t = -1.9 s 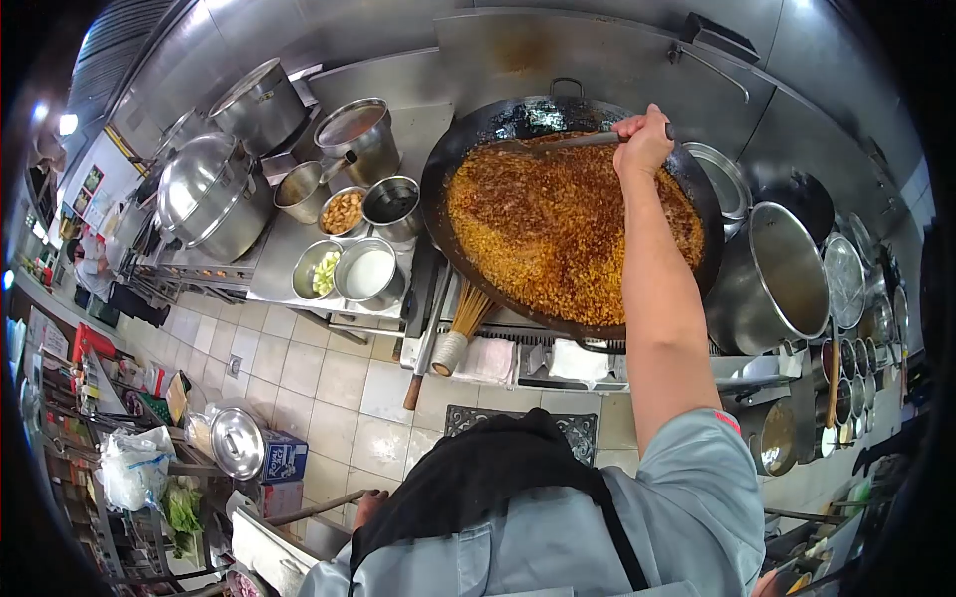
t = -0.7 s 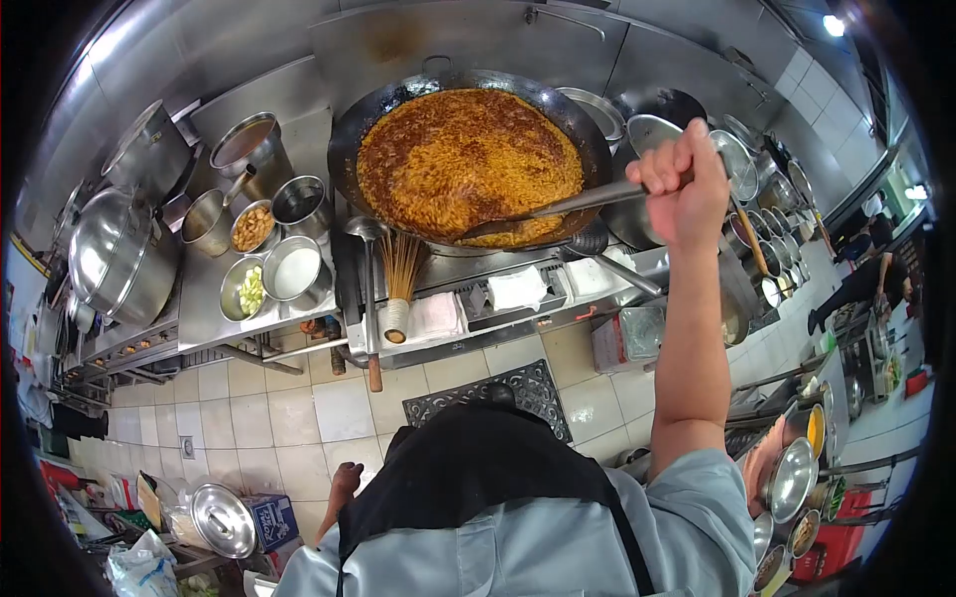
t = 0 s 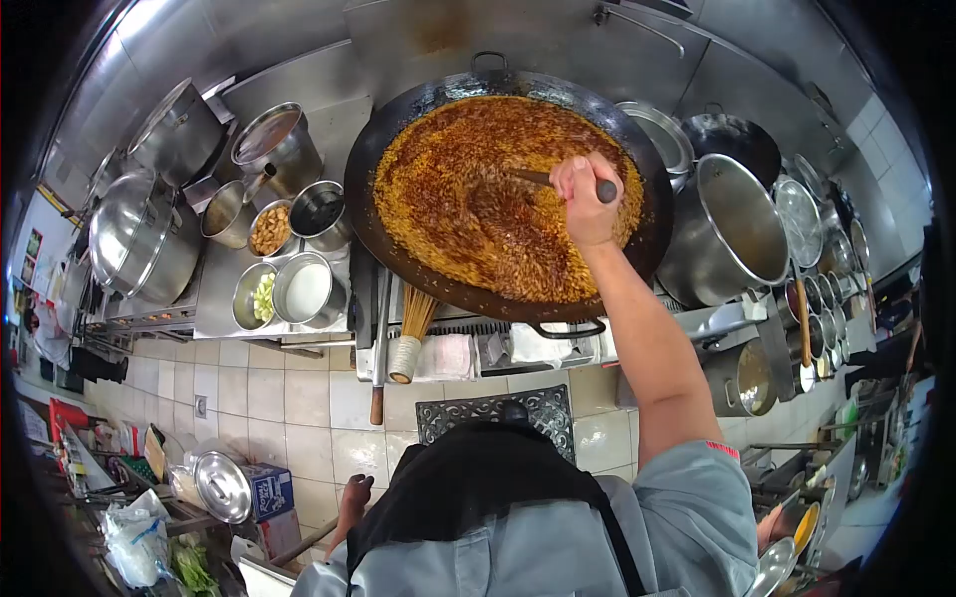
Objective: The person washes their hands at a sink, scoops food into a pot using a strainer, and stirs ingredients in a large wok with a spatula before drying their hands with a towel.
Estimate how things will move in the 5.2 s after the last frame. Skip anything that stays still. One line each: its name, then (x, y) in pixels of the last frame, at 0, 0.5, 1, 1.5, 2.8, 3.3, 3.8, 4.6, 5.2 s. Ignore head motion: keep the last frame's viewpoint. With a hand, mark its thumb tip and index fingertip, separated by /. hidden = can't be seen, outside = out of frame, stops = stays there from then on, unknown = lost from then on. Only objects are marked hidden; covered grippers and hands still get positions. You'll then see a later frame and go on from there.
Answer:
long metal spatula with wooden handle: (538, 178) (535, 158) (624, 199) (676, 315) (580, 162) (528, 103) (478, 176) (612, 382) (561, 243)
left hand: (372, 479)/(364, 479) (383, 485)/(377, 488) (376, 487)/(371, 488) (371, 495)/(368, 498) (380, 489)/(370, 488) (387, 514)/(383, 513) (368, 505)/(367, 509) (369, 495)/(366, 496) (378, 502)/(378, 506)
right hand: (577, 158)/(579, 185) (511, 141)/(525, 153) (600, 179)/(614, 192) (770, 277)/(762, 314) (591, 144)/(591, 163) (595, 60)/(589, 75) (610, 111)/(599, 137) (802, 324)/(772, 329) (618, 238)/(618, 264)

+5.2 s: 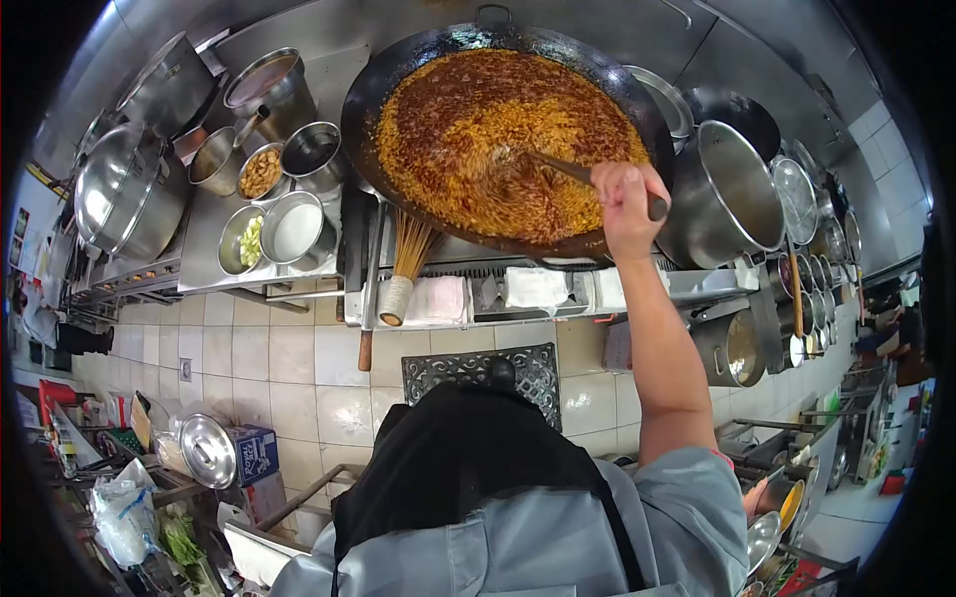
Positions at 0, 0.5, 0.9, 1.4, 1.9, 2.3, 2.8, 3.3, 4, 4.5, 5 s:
long metal spatula with wooden handle: (571, 170) (540, 53) (560, 67) (586, 150) (614, 220) (658, 278) (614, 162) (578, 74) (496, 87) (528, 177) (581, 239)
left hand: (364, 458)/(364, 463) (371, 462)/(371, 466) (365, 462)/(365, 464) (347, 457)/(346, 458) (343, 445)/(340, 443) (338, 436)/(339, 441) (354, 427)/(353, 435) (360, 441)/(364, 448) (363, 464)/(361, 465) (339, 444)/(340, 448) (342, 432)/(345, 439)
right hand: (629, 168)/(627, 195) (601, 32)/(593, 50) (620, 27)/(613, 41) (683, 105)/(677, 130) (784, 127)/(769, 183) (752, 188)/(750, 251) (639, 154)/(642, 176) (631, 62)/(626, 81) (604, 40)/(596, 56) (726, 73)/(680, 116) (763, 156)/(719, 180)

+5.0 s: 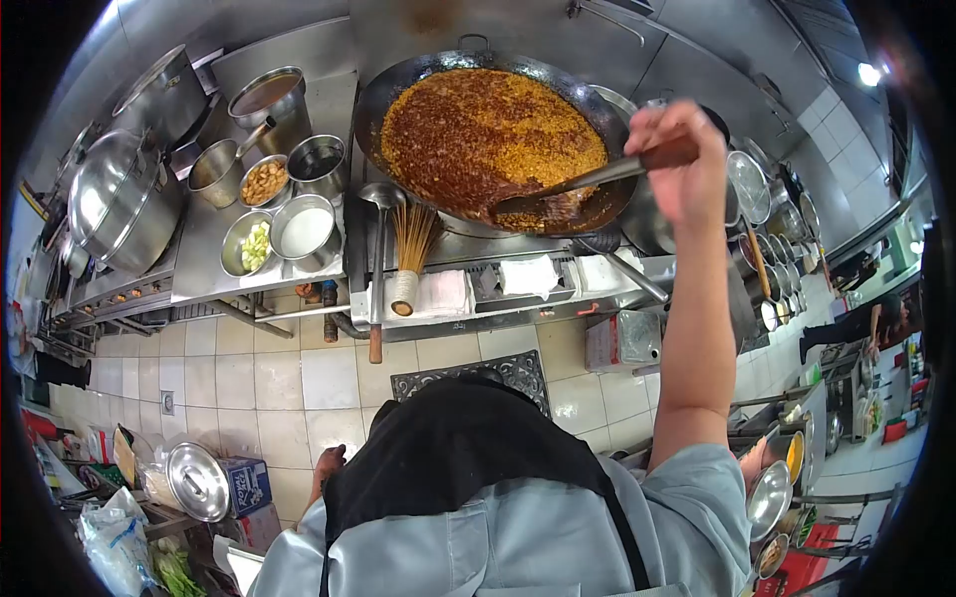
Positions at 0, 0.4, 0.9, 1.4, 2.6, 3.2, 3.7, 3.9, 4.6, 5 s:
long metal spatula with wooden handle: (590, 179) (553, 144) (531, 96) (601, 89) (622, 189) (547, 107) (518, 70) (495, 75) (512, 142) (597, 192)
left hand: (344, 444)/(347, 452) (348, 439)/(352, 444) (368, 438)/(367, 445) (371, 449)/(374, 461) (351, 455)/(352, 465) (365, 439)/(361, 442) (377, 468)/(377, 474) (372, 464)/(372, 468) (358, 472)/(356, 478) (352, 447)/(351, 457)
right hand: (696, 111)/(672, 130) (601, 131)/(595, 153) (514, 85)/(524, 95) (611, 65)/(615, 83) (690, 157)/(689, 183) (575, 92)/(576, 108) (587, 46)/(580, 56) (576, 45)/(571, 56) (645, 94)/(641, 113) (737, 141)/(731, 168)

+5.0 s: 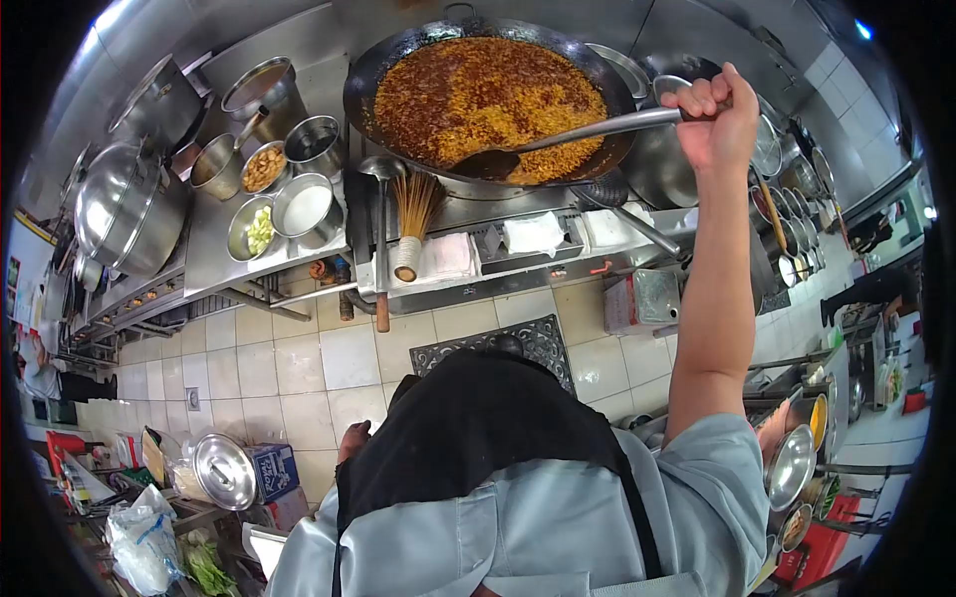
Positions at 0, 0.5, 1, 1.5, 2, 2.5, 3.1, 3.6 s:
long metal spatula with wooden handle: (583, 133) (559, 111) (532, 57) (584, 39) (656, 104) (648, 140) (531, 83) (523, 31)
left hand: (370, 421)/(370, 431) (380, 422)/(381, 432) (394, 399)/(391, 405) (390, 424)/(386, 429) (378, 418)/(376, 420) (376, 425)/(377, 431) (380, 421)/(383, 430) (387, 434)/(386, 440)
right hand: (725, 69)/(722, 96) (611, 81)/(610, 105) (508, 44)/(514, 55) (566, 25)/(574, 37) (732, 81)/(728, 104) (775, 88)/(768, 124) (566, 56)/(570, 77) (570, 8)/(565, 17)

